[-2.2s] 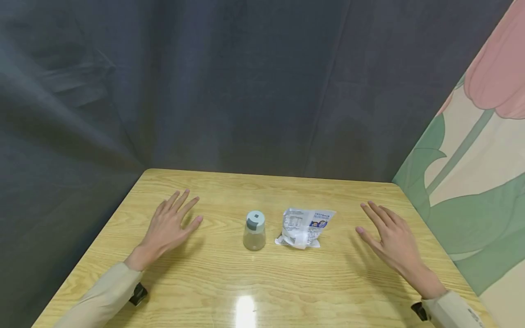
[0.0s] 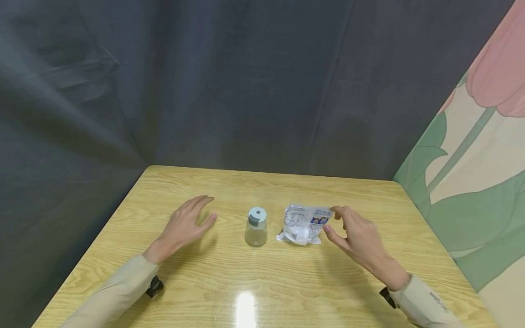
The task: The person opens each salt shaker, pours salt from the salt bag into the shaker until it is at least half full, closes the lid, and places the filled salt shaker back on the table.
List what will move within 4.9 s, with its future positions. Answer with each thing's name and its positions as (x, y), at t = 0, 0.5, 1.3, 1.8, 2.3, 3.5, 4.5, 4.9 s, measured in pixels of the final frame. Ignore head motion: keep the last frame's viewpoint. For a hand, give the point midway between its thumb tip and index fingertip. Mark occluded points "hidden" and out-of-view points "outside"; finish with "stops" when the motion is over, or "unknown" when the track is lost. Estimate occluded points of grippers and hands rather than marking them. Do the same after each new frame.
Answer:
left hand: (220, 206) (225, 208) (231, 210) unknown
right hand: (334, 220) (322, 218) (297, 220) (284, 218) (271, 216) (261, 221) stops

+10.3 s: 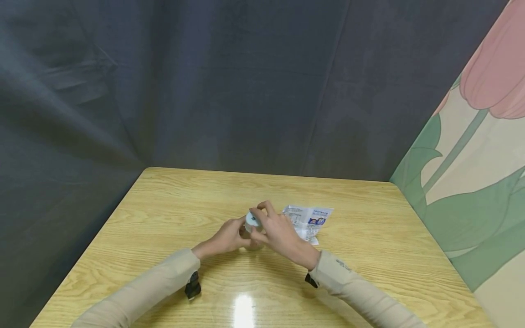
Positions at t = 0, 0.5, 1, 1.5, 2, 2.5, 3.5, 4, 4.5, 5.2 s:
light blue salt shaker lid: (253, 220) (253, 220) (253, 219) (254, 219) (253, 219) (253, 219) (254, 219) (254, 217) (257, 221) (264, 228)
right hand: (257, 218) (257, 218) (257, 218) (256, 217) (256, 217) (256, 218) (255, 218) (258, 214) (261, 218) (267, 226)

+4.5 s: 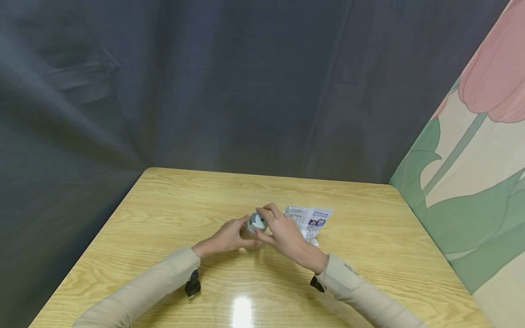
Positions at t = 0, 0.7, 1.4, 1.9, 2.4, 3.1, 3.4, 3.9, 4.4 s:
light blue salt shaker lid: (258, 222) (264, 229) (267, 244) (264, 261) (262, 274) stops
left hand: (266, 232) (264, 230) (262, 225) (261, 224) (259, 221) (259, 220) (260, 219) (262, 213) (267, 212)
right hand: (261, 219) (267, 227) (269, 244) (266, 261) (265, 275) (263, 274) (267, 267) (285, 267) (298, 263)

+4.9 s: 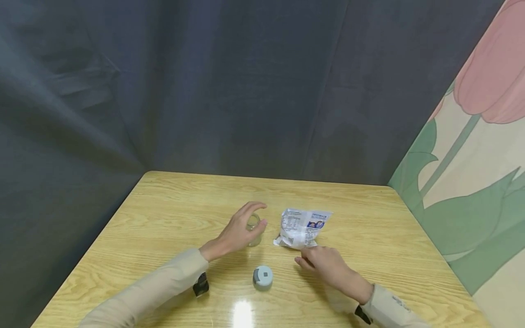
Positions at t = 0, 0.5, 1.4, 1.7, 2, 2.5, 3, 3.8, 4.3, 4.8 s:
left hand: (273, 214) (280, 215) (291, 219) (292, 219) (291, 219) (293, 223) (293, 227) (292, 234) (290, 231) (289, 229)
right hand: (308, 263) (316, 259) (321, 246) (314, 238) (313, 236) stops

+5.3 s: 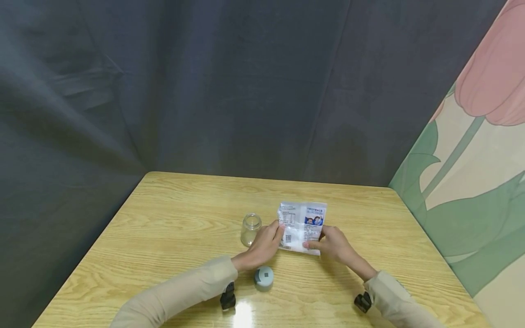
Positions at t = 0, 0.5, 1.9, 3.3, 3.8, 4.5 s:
white printed salt bag: (301, 228) (300, 227) (297, 210) (299, 206) stops
left hand: (290, 231) (289, 230) (289, 214) stops
right hand: (311, 237) (312, 235) (314, 225) (305, 217) stops

